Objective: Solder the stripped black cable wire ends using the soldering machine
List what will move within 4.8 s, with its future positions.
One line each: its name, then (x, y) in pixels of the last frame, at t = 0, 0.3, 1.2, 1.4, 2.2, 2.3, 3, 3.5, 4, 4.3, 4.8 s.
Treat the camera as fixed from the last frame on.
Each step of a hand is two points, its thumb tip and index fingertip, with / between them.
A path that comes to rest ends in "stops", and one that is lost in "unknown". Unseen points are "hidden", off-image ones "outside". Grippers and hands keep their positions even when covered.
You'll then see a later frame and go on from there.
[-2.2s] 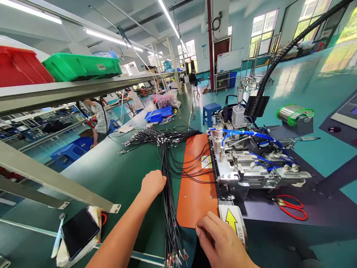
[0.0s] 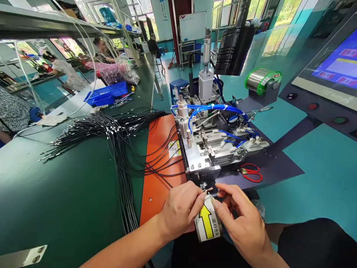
left hand: (203, 197)/(203, 201) (203, 196)/(202, 200) (203, 197)/(201, 201) (204, 196)/(202, 201) (203, 196)/(202, 201) (203, 197)/(203, 200) (204, 195)/(203, 199) (193, 196)/(200, 194) (192, 191)/(200, 188) stops
right hand: (217, 201)/(216, 188) (215, 199)/(214, 188) (217, 204)/(211, 193) (217, 206)/(210, 194) (211, 200)/(207, 201) (213, 197)/(212, 200) (212, 184)/(213, 195) (210, 185)/(211, 194) (209, 180)/(209, 187) stops

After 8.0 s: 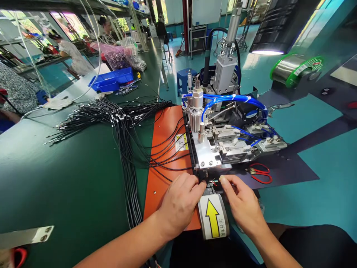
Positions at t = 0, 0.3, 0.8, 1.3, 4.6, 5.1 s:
bundle of black cables: (129, 180) (129, 180) (129, 180) (129, 180) (127, 187) (120, 196)
left hand: (201, 192)/(206, 185) (202, 193)/(207, 185) (201, 193)/(207, 184) (200, 193)/(206, 185) (130, 185)/(123, 175) (126, 184)/(127, 180)
right hand: (221, 180)/(219, 185) (216, 185)/(215, 191) (218, 182)/(217, 189) (216, 179)/(215, 182) unknown

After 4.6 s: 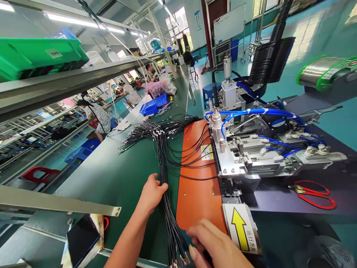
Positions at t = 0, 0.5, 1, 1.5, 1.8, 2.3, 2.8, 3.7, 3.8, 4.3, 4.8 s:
bundle of black cables: (164, 186) (160, 192) (163, 192) (160, 190) (158, 192) (166, 181) stops
black cable with stripped ends: hidden hidden hidden hidden (172, 193) (185, 187) (189, 179) stops
black cable with stripped ends: hidden hidden hidden hidden (175, 201) (182, 193) stops
left hand: (167, 184)/(162, 176) (164, 182)/(165, 179) (163, 183)/(166, 177) (168, 180)/(164, 183) (165, 184)/(166, 183) (189, 197)/(196, 190) (237, 205)/(239, 207) (235, 200)/(234, 205) stops

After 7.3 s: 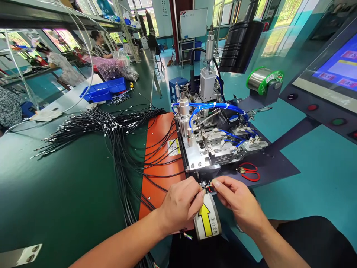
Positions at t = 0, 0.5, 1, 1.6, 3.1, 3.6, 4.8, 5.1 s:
left hand: (202, 193)/(200, 199) (202, 193)/(201, 199) (195, 196)/(203, 190) (195, 198)/(202, 193) (187, 191)/(199, 187) (188, 191)/(199, 187) (192, 193)/(198, 188) (193, 193)/(197, 187)

